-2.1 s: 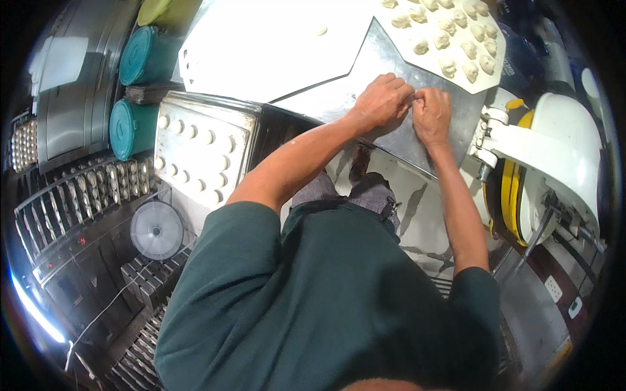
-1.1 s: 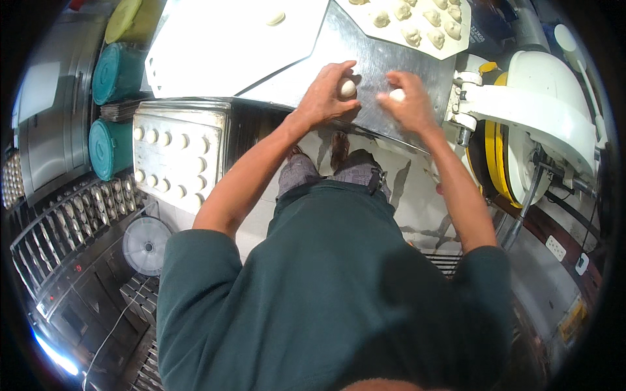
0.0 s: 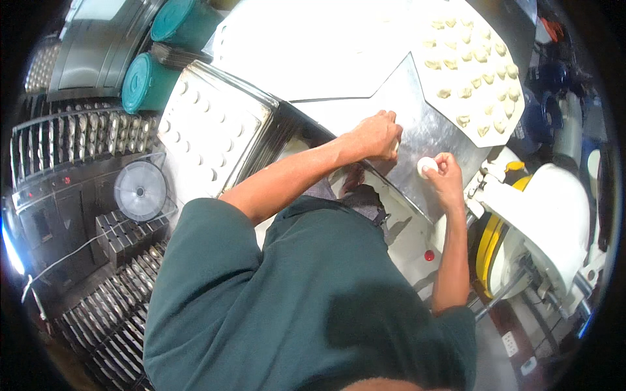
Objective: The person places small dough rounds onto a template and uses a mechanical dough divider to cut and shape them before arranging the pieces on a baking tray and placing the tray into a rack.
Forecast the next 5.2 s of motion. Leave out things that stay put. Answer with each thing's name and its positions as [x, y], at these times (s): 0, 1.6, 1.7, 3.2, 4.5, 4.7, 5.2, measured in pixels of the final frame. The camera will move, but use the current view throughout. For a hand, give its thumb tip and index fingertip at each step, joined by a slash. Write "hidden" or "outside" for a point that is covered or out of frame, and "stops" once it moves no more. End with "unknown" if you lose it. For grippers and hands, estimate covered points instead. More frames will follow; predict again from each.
metal baking tray with dough rounds: [209, 132] [209, 132] [209, 132] [210, 128] [201, 236] [206, 278] [218, 319]
small dough ball: hidden [214, 138] [212, 139] [211, 139] [209, 235] [211, 276] [218, 317]
small dough ball: [426, 166] [227, 94] [221, 99] [197, 127] [190, 238] [198, 282] [213, 324]
left hand: [398, 151]/[398, 133] [213, 138]/[206, 136] [211, 140]/[205, 138] [204, 178]/[207, 178] [229, 272]/[232, 271] [239, 307]/[244, 302] [244, 337]/[247, 332]
right hand: [424, 165]/[431, 157] [226, 95]/[228, 85] [217, 104]/[219, 93] [185, 98]/[187, 88] [198, 198]/[210, 192] [195, 242]/[202, 236] [197, 294]/[201, 292]

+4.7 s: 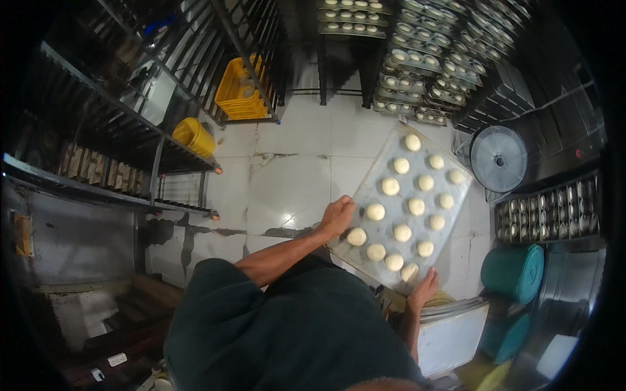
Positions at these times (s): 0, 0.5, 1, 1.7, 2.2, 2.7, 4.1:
metal baking tray with dough rounds: [407, 203] [357, 107] [356, 70] [353, 65] [352, 69] hidden hidden
small dough ball: [403, 233] [362, 119] [361, 76] [357, 63] hidden hidden hidden
small dough ball: [416, 206] [361, 98] [357, 61] hidden hidden hidden hidden
left hand: [350, 208]/[348, 211] [313, 116]/[313, 122] [319, 76]/[320, 82] [319, 80]/[322, 83] [318, 60]/[320, 62] [314, 46]/[320, 52] outside
right hand: [431, 271]/[425, 272] [404, 139]/[400, 142] [398, 89]/[394, 93] [391, 71]/[388, 77] [399, 113]/[398, 123] [379, 151]/[377, 159] outside

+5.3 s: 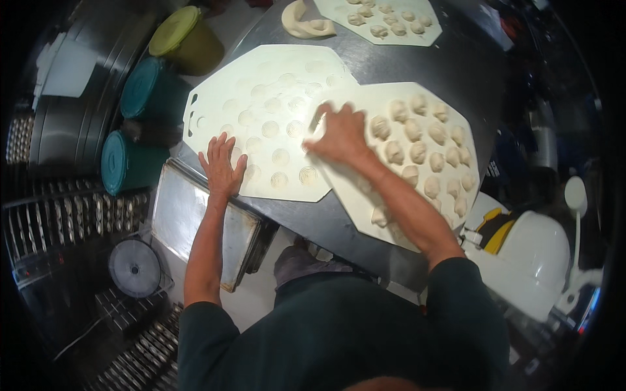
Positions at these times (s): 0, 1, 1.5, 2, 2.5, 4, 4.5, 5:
white octagonal template with dough pieces: [406, 156] [355, 271] [390, 323] [446, 311] [448, 295] [457, 317] stops
empty white octagonal template: [266, 117] [280, 118] stops
left hand: [243, 159]/[231, 140] [278, 257]/[299, 258] [338, 310]/[349, 304] [421, 297]/[420, 297] [449, 258]/[445, 251] [526, 302]/[541, 290] [538, 293]/[545, 283] unknown
right hand: [309, 146]/[326, 114] [367, 319]/[362, 316] [396, 360]/[393, 356] [444, 340]/[438, 339] [459, 301]/[462, 300] unknown

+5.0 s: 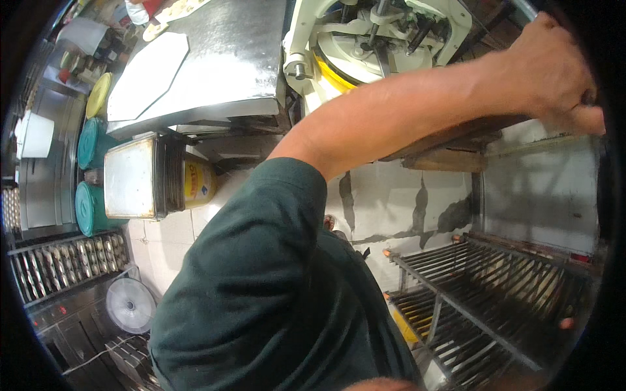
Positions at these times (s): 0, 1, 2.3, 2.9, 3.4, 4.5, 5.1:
long chrome press lever: [526, 10] [500, 131] [459, 120] [509, 138] [507, 152] [509, 164] [505, 162]
short gray-handled divider lever: [384, 61] [403, 92] [395, 93] stops
lever with red ball knob: [315, 128] [315, 128] [296, 139] [274, 147] [276, 146] stops
right hand: [575, 305]/[573, 274] [438, 298]/[450, 290] [396, 264]/[407, 261] [414, 258]/[419, 255] [412, 260]/[417, 260] [419, 255]/[424, 252] [421, 252]/[425, 252]

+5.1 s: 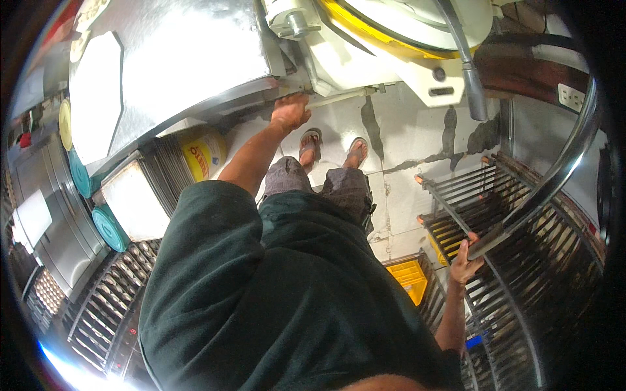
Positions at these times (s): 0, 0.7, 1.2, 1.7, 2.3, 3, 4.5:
long chrome press lever: [562, 166] [563, 165] [560, 177] [558, 179] [560, 179] [538, 143] hidden
lever with red ball knob: [292, 108] [293, 108] [293, 107] [293, 108] [294, 107] hidden [346, 100]
left hand: [308, 113]/[303, 103] [308, 114]/[304, 101] [309, 113]/[304, 101] [310, 113]/[304, 101] [311, 111]/[305, 101] [312, 104]/[300, 100] [273, 43]/[262, 39]

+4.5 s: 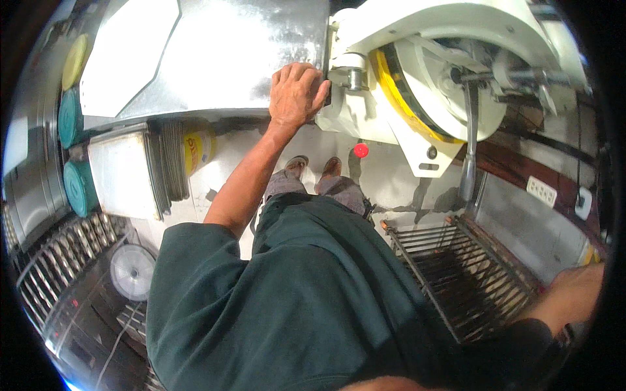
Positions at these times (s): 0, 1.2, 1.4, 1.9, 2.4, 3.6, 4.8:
white octagonal template with dough pieces: [413, 139] [407, 136] [411, 135] [412, 183] [368, 196] [182, 70] [133, 52]
rounded dough piece: hidden hidden hidden hidden hidden [162, 111] [124, 89]
rounded dough piece: hidden hidden hidden hidden hidden [243, 48] [173, 20]
left hand: [324, 84]/[317, 76] [314, 79]/[300, 71] [328, 97]/[315, 96] [345, 120]/[358, 127] [286, 183]/[303, 182] [150, 158]/[156, 156] [123, 94]/[115, 79]

